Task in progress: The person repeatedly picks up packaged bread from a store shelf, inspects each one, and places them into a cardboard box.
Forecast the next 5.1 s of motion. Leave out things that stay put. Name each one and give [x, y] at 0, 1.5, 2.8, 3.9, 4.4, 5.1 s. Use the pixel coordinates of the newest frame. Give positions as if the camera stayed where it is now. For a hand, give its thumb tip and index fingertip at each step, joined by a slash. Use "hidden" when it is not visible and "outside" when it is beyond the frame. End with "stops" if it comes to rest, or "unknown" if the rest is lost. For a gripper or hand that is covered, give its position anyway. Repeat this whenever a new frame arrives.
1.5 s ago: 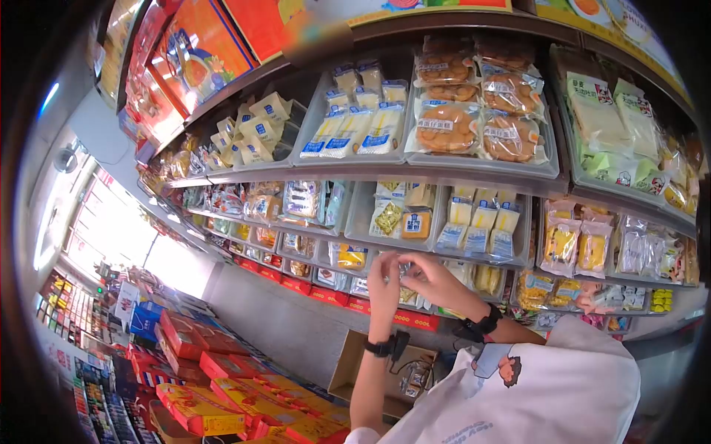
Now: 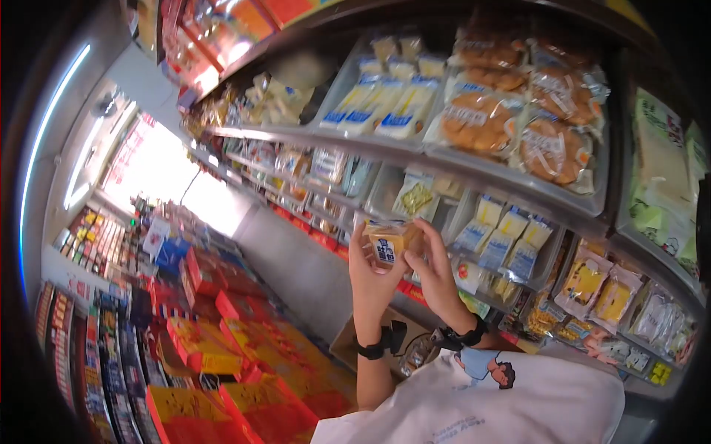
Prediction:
wrapped toast bread packet: [388, 245] outside outside [389, 402] [380, 351] [401, 358]
left hand: [401, 254]/[365, 223] outside outside [377, 396]/[368, 388] [385, 356]/[385, 354] [395, 359]/[402, 359]
right hand: [407, 255]/[417, 223] outside/[314, 436] outside [394, 397]/[393, 377] [379, 347]/[381, 341] [394, 357]/[404, 354]

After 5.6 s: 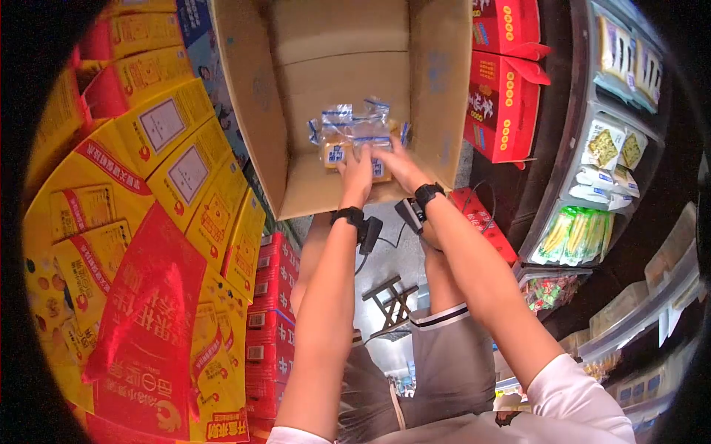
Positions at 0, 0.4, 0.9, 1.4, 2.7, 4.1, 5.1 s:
wrapped toast bread packet: [373, 155] [365, 165] [365, 165] hidden hidden [368, 167] [374, 175]
left hand: [366, 144]/[351, 146] [351, 153]/[355, 148] [358, 193]/[368, 194] [673, 346]/[676, 319] [315, 332]/[299, 326] [330, 137]/[335, 140] [328, 144]/[320, 147]
right hand: [368, 148]/[384, 136] [369, 155]/[372, 147] [538, 240]/[534, 208] [634, 403]/[646, 369] unknown

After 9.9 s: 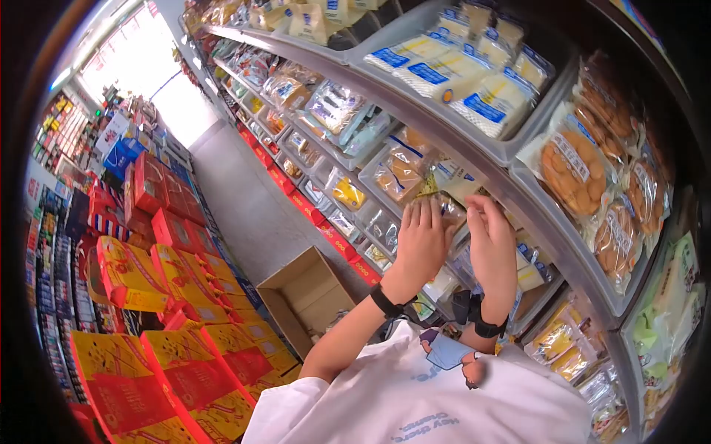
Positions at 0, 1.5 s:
left hand: [451, 227]/[436, 199] [329, 327]/[336, 329]
right hand: [473, 209]/[471, 200] [336, 328]/[340, 324]

